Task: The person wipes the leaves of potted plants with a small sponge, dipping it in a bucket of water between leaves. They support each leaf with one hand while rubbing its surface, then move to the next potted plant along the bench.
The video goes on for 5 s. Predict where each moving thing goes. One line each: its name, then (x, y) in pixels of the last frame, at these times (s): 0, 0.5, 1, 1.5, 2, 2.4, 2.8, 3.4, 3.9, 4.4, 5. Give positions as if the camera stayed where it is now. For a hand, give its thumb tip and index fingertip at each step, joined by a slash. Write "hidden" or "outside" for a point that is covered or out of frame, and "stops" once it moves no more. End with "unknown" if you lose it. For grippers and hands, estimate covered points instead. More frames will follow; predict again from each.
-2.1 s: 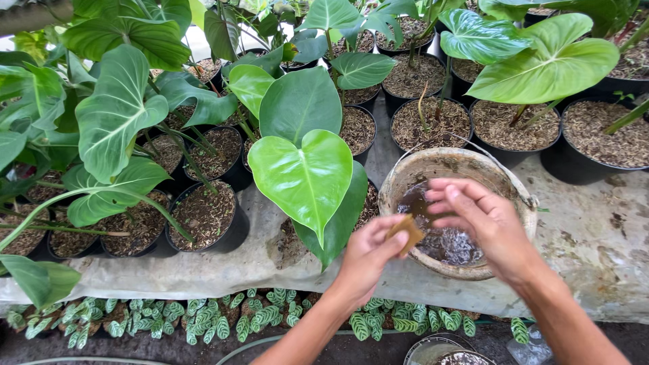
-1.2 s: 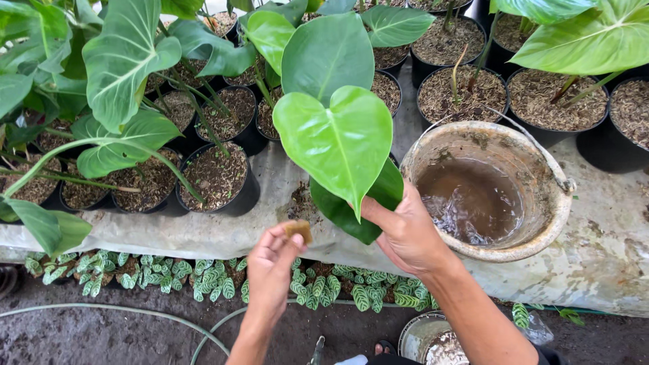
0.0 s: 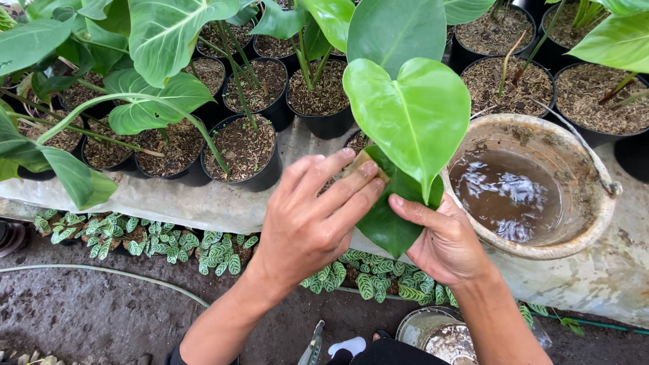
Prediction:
small brown sponge: (365, 167) (380, 204) (388, 224) (395, 243) (406, 225) (416, 209) (427, 192) (395, 227) hidden hidden (390, 233)
left hand: (353, 199)/(377, 175) (376, 232)/(383, 207) (376, 192)/(386, 163) (387, 265)/(397, 248) (403, 180)/(406, 152) (424, 196)/(432, 166) (412, 237)/(435, 211) (384, 260)/(392, 250) (397, 195)/(406, 170) (426, 215)/(441, 186) (381, 257)/(399, 247)
right hand: (398, 200)/(388, 164) (415, 185)/(401, 155) (414, 186)/(399, 158) (432, 175)/(407, 159) (421, 183)/(405, 160) (483, 182)/(406, 156) (493, 173)/(404, 163) (427, 184)/(413, 159) (418, 194)/(404, 169) (476, 182)/(422, 175) (415, 198)/(405, 174)

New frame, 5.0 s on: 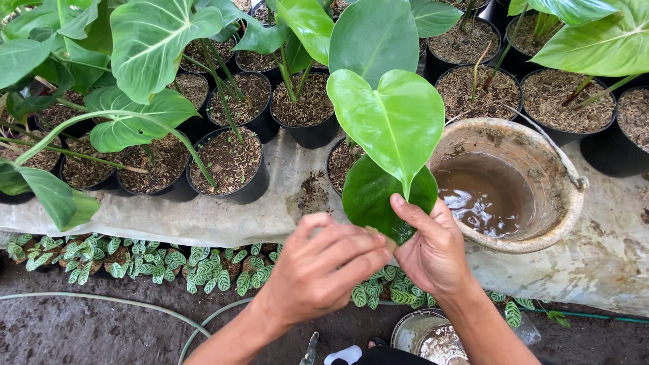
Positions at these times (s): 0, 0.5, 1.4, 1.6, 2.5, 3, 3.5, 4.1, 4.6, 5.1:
small brown sponge: (379, 236) (393, 172) (365, 154) (351, 173) (378, 227) (360, 168) (382, 216) (390, 221) (396, 224) (336, 220)
left hand: (372, 261)/(388, 249) (374, 193)/(386, 178) (358, 192)/(373, 167) (350, 205)/(363, 176) (382, 259)/(388, 232) (350, 201)/(361, 175) (387, 253)/(395, 229) (411, 208)/(422, 180) (390, 266)/(403, 246) (326, 225)/(326, 208)
right hand: (401, 201)/(390, 178) (400, 202)/(389, 179) (397, 202)/(386, 174) (401, 197)/(383, 171) (419, 187)/(396, 166) (409, 189)/(385, 167) (430, 188)/(395, 167) (464, 184)/(393, 165) (482, 180)/(389, 170) (419, 197)/(408, 175)

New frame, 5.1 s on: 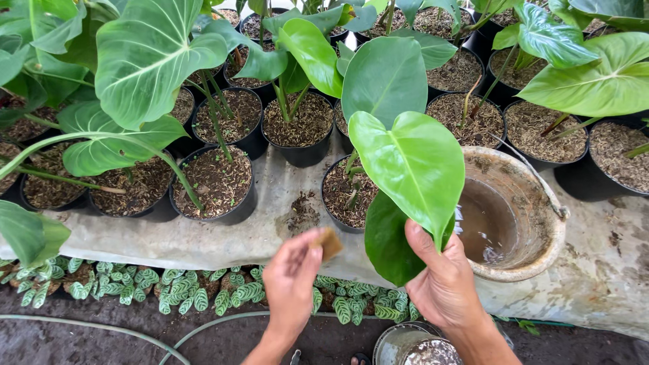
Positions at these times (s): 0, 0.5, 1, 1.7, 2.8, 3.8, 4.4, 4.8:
small brown sponge: (328, 243) (401, 230) (389, 285) hidden hidden hidden hidden hidden
left hand: (318, 249)/(318, 231) (391, 242)/(396, 231) (382, 291)/(377, 288) (404, 251)/(396, 235) (443, 250)/(454, 241) (438, 237)/(449, 228) (450, 232)/(453, 227) (487, 212)/(483, 196)
right hand: (415, 226)/(402, 201) (415, 237)/(413, 218) (440, 244)/(435, 230) (427, 235)/(465, 208) (481, 224)/(459, 202) (483, 223)/(451, 209) (454, 187)/(426, 163) (459, 180)/(426, 163)

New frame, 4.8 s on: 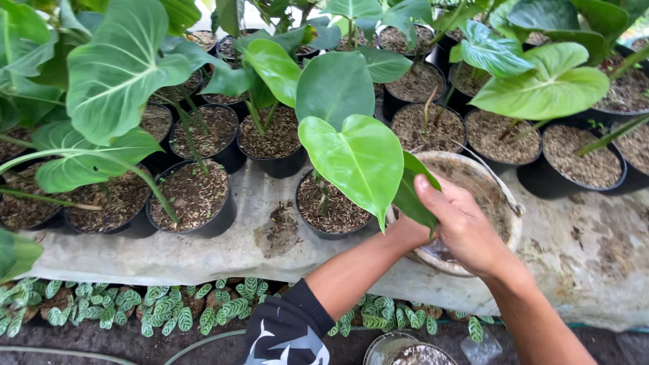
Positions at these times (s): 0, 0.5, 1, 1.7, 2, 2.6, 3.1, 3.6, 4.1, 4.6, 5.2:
small brown sponge: hidden hidden hidden hidden hidden (356, 259) (265, 216) (321, 208) (330, 216) (313, 244) (322, 261)
left hand: (459, 213)/(454, 198) (376, 219)/(379, 211) (368, 174)/(366, 161) (405, 253)/(423, 247) (352, 198)/(355, 184) (344, 271)/(348, 265) (256, 225)/(252, 208) (307, 223)/(308, 203) (332, 254)/(336, 225) (306, 261)/(303, 247) (370, 254)/(377, 229)
right hand: (421, 181)/(393, 167) (424, 190)/(404, 157) (423, 201)/(413, 164) (428, 200)/(414, 166) (429, 200)/(410, 170) (395, 234)/(400, 182) (404, 195)/(364, 180) (354, 237)/(358, 209) (370, 235)/(352, 208) (372, 231)/(362, 206) (424, 222)/(365, 202)

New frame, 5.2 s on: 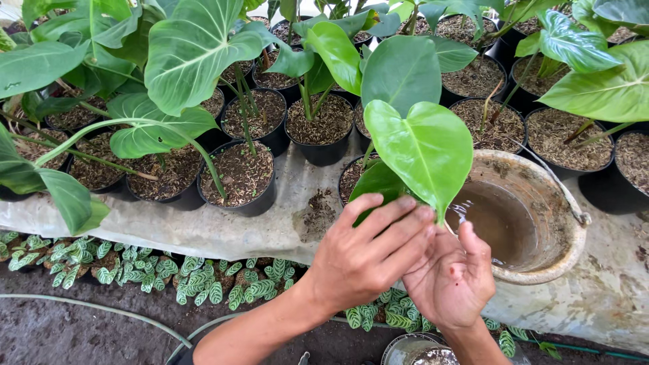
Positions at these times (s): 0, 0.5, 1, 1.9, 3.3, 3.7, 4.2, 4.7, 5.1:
small brown sponge: (362, 250) (362, 260) (324, 263) hidden hidden hidden (462, 209) (429, 208) (377, 165)
left hand: (414, 248)/(424, 224) (340, 269)/(352, 262) (317, 261)/(319, 247) (323, 194)/(316, 185) (463, 227)/(470, 224) (464, 214)/(468, 210) (460, 211)/(461, 197) (425, 209)/(430, 196) (375, 173)/(375, 152)
right hand: (473, 222)/(409, 196) (432, 228)/(409, 204) (414, 246)/(398, 243) (371, 235)/(366, 238) (491, 244)/(496, 244) (481, 239)/(478, 231) (538, 64)/(479, 92) (444, 86)/(428, 80) (445, 134)/(433, 112)

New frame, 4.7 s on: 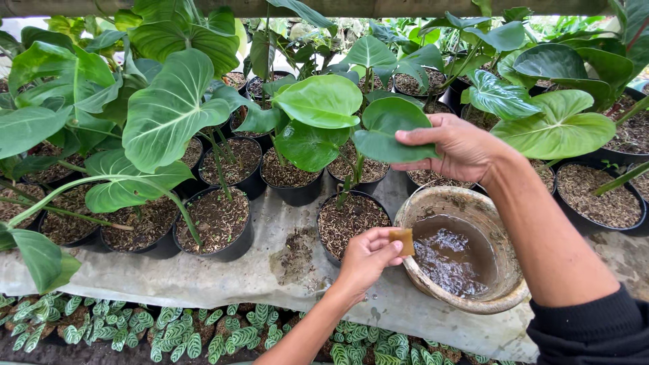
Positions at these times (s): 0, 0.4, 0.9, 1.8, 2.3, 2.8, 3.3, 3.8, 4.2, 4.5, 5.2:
small brown sponge: (403, 241) (347, 205) (390, 145) (395, 190) (408, 144) (410, 146) (413, 147) (416, 200) (388, 178) (384, 159) (381, 178)
left hand: (399, 242)/(403, 230) (345, 213)/(345, 193) (385, 163)/(387, 139) (381, 202)/(391, 188) (400, 158)/(405, 138) (411, 202)/(428, 189) (403, 162)/(411, 144) (403, 228)/(419, 216) (368, 190)/(385, 180) (369, 177)/(388, 159) (373, 194)/(383, 178)
right hand: (400, 133)/(387, 126) (405, 174)/(395, 154) (403, 181)/(390, 149) (412, 169)/(396, 146) (431, 162)/(405, 143) (438, 152)/(411, 152) (432, 156)/(404, 141) (442, 152)/(405, 147) (399, 179)/(393, 162) (401, 177)/(394, 159) (405, 174)/(397, 162)

